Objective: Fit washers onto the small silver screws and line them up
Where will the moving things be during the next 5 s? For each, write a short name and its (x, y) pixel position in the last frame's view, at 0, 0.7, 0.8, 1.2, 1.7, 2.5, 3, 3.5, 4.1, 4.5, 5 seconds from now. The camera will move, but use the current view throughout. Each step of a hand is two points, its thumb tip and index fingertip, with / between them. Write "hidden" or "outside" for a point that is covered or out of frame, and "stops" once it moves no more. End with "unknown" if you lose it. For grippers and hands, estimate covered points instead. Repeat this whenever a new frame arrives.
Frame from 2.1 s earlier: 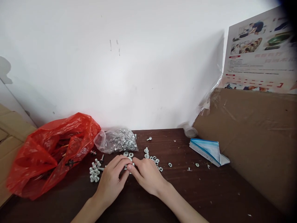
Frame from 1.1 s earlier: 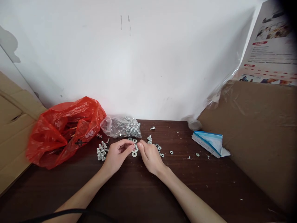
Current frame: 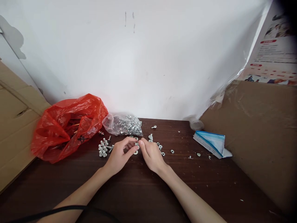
left hand: (137, 147)/(137, 143) (139, 148)/(138, 143) (139, 147)/(138, 144) (135, 143)/(133, 154) (137, 145)/(136, 150) (136, 144)/(136, 147) (137, 146)/(137, 144) (136, 145)/(137, 145) (136, 147)/(137, 145) (137, 149)/(136, 144) (137, 144)/(138, 148)

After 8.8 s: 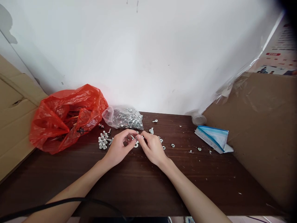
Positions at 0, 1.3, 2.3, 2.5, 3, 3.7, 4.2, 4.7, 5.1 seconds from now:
left hand: (136, 139)/(138, 135) (137, 137)/(139, 136) (136, 140)/(136, 136) (135, 137)/(136, 136) (137, 137)/(136, 144) (137, 142)/(136, 138) (139, 143)/(139, 136) (140, 142)/(139, 137) (138, 136)/(138, 134)

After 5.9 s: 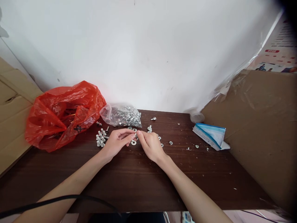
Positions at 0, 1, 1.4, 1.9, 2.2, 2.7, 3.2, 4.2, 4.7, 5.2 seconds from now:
left hand: (137, 135)/(137, 135) (137, 136)/(137, 135) (136, 137)/(136, 135) (136, 134)/(135, 137) (136, 133)/(132, 140) (135, 135)/(132, 142) (132, 133)/(126, 145) (133, 137)/(135, 137) (132, 138)/(139, 134) (127, 132)/(134, 134)
right hand: (138, 132)/(139, 143) (137, 132)/(140, 144) (137, 132)/(140, 144) (136, 133)/(138, 144) (136, 133)/(138, 145) (135, 134)/(138, 146) (132, 137)/(134, 146) (137, 131)/(140, 146) (136, 130)/(141, 145) (136, 132)/(140, 147)

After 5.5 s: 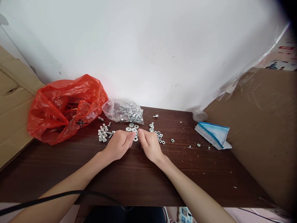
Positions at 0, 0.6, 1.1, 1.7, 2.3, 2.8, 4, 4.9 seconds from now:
left hand: (135, 132)/(129, 149) (138, 132)/(129, 155) (136, 130)/(129, 154) (135, 128)/(132, 148) (138, 131)/(137, 135) stops
right hand: (138, 130)/(143, 143) (137, 132)/(141, 144) (137, 133)/(137, 147) (137, 132)/(138, 144) stops

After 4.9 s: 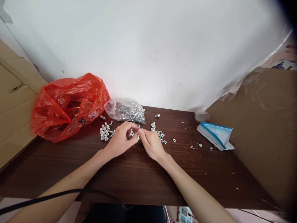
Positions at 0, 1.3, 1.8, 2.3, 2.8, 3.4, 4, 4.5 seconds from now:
left hand: (136, 134)/(137, 133) (135, 134)/(137, 135) (135, 132)/(137, 132) (134, 131)/(137, 129) (135, 129)/(137, 127) stops
right hand: (139, 130)/(140, 141) (139, 130)/(144, 140) (139, 130)/(144, 139) (139, 129)/(139, 135) (138, 130)/(138, 130) (138, 136)/(140, 134) (140, 133)/(139, 132) (140, 130)/(139, 128)

